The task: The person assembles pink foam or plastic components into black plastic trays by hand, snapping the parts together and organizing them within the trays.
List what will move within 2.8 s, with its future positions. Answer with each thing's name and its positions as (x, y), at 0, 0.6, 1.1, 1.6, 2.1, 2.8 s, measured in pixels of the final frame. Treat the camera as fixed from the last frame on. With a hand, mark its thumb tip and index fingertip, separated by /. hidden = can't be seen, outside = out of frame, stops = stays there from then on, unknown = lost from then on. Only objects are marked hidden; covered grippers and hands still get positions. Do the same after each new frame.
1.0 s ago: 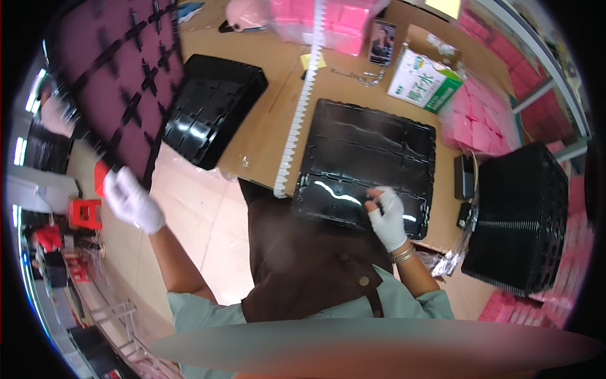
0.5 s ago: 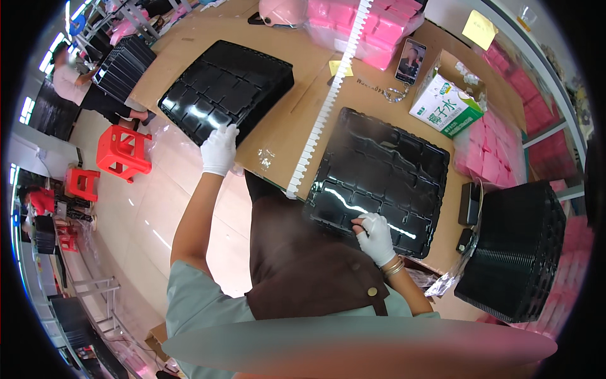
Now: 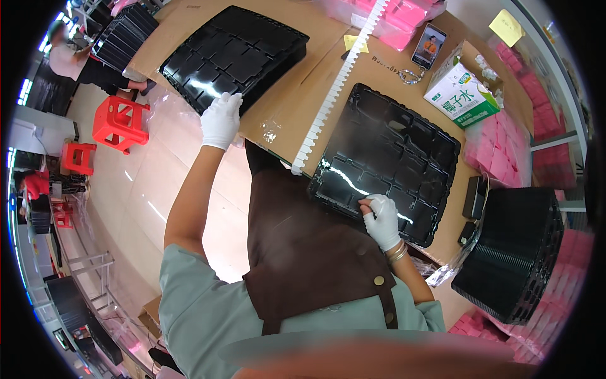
left hand: (239, 101)/(239, 96) (273, 154)/(267, 149) (292, 158)/(301, 161) (267, 139)/(282, 138) (291, 146)/(296, 145) (270, 147)/(276, 144)
right hand: (363, 208)/(364, 205) (363, 206)/(363, 203) (360, 174)/(358, 169) (300, 168)/(297, 164) (309, 170)/(310, 166) (359, 113)/(361, 113)

